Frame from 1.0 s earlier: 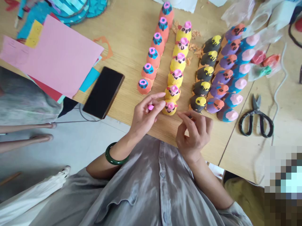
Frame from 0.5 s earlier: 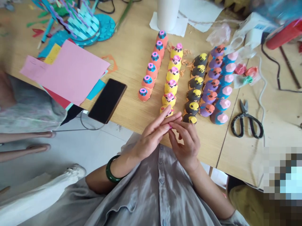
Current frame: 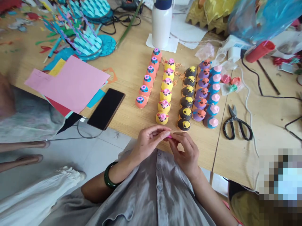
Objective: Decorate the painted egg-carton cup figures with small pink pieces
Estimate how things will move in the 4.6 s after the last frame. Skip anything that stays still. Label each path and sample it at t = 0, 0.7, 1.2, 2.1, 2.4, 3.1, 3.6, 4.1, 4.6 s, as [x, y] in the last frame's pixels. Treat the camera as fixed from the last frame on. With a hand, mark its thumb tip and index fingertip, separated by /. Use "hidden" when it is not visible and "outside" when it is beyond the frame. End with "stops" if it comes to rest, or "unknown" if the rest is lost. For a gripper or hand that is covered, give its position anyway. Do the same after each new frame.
pink clay lump: [169, 136] [172, 137] [171, 137] [172, 137] [171, 138] [164, 131] [163, 133] [162, 136] hidden
left hand: [170, 133]/[171, 130] [172, 133]/[170, 134] [172, 133]/[171, 134] [173, 135]/[171, 136] [173, 134]/[170, 138] [170, 131]/[172, 130] [170, 133]/[171, 137] [172, 138]/[173, 135] [176, 139]/[179, 137]
right hand: [169, 140]/[169, 137] [171, 140]/[171, 137] [172, 141]/[171, 140] [171, 141]/[172, 135] [172, 141]/[171, 137] [181, 137]/[178, 133] [181, 136]/[178, 137] [182, 135]/[175, 138] [180, 136]/[176, 144]

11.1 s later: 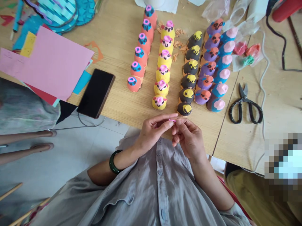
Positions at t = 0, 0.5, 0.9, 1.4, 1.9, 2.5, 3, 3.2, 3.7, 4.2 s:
left hand: [174, 121]/[177, 115] [174, 120]/[176, 119] [175, 122]/[173, 121] [174, 122]/[175, 120] [174, 123]/[177, 121] [173, 118]/[174, 119] [173, 117]/[177, 121] stops
right hand: [177, 121]/[175, 125] [177, 121]/[175, 121] [177, 122]/[176, 121] [179, 124]/[173, 119] [176, 124]/[172, 118] [175, 123]/[175, 118] [176, 120]/[174, 123] [177, 120]/[174, 124] [176, 121]/[176, 120] [177, 124]/[177, 120]

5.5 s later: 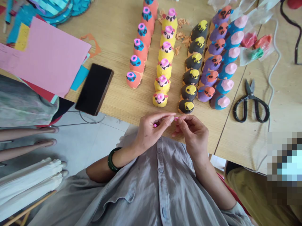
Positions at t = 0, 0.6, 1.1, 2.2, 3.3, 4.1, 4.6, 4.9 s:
pink clay lump: [155, 125] [155, 124] hidden hidden hidden [164, 115] [167, 115] hidden
small pink clay piece: [176, 118] [177, 118] [177, 117] [184, 113] [193, 103] stops
left hand: [174, 118]/[176, 114] [175, 118]/[176, 120] [175, 118]/[177, 118] [182, 112]/[184, 114] [181, 106]/[183, 109] [183, 106]/[184, 108] [185, 106]/[188, 99] [190, 104]/[192, 101]
right hand: [177, 118]/[178, 120] [177, 118]/[175, 121] [176, 118]/[176, 121] [184, 114]/[184, 117] [196, 105]/[196, 108] [194, 105]/[195, 107] [193, 106]/[193, 106] [196, 106]/[195, 104]

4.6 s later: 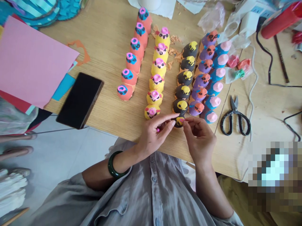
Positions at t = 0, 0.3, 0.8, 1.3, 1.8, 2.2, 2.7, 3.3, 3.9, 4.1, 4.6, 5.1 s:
pink clay lump: [158, 130] hidden hidden hidden hidden hidden hidden hidden [158, 137] [160, 137] [166, 139] [171, 141]
left hand: [175, 123]/[179, 115] [181, 120]/[182, 116] [180, 124]/[181, 123] [179, 119]/[179, 119] [174, 121]/[182, 116] [170, 125]/[180, 119] [177, 127]/[180, 114] [177, 127]/[180, 115] [176, 135]/[179, 119] [168, 142]/[178, 125] [187, 182]/[182, 124] [173, 142]/[175, 136]
right hand: [183, 122]/[184, 121] [186, 122]/[185, 119] [183, 126]/[182, 124] [184, 126]/[182, 121] [185, 126]/[180, 120] [186, 129]/[182, 121] [181, 132]/[176, 123] [185, 132]/[178, 122] [193, 139]/[190, 130] [169, 151]/[166, 145] [159, 152]/[155, 152] [173, 147]/[174, 138]

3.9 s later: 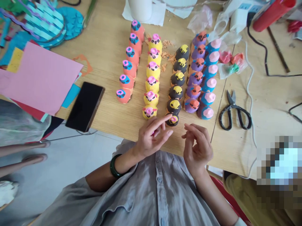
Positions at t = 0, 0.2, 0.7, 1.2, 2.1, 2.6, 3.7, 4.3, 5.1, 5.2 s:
pink clay lump: [155, 134] [157, 134] [162, 135] [167, 137] [167, 140] [168, 139] [170, 139] [164, 137] [158, 133] [160, 135]
left hand: [172, 131]/[174, 116] [162, 137]/[174, 122] [181, 174]/[175, 120] [168, 138]/[171, 133] [169, 136]/[169, 139] [170, 138]/[171, 134] [170, 137]/[168, 137] [165, 132]/[163, 135] [173, 141]/[173, 128] [174, 141]/[175, 130]
right hand: [190, 134]/[185, 125] [166, 147]/[162, 141] [157, 149]/[154, 149] [170, 143]/[170, 134] [170, 143]/[169, 141] [170, 142]/[170, 140] [169, 142]/[169, 138] [173, 144]/[173, 144] [176, 134]/[172, 135] [174, 135]/[170, 136]

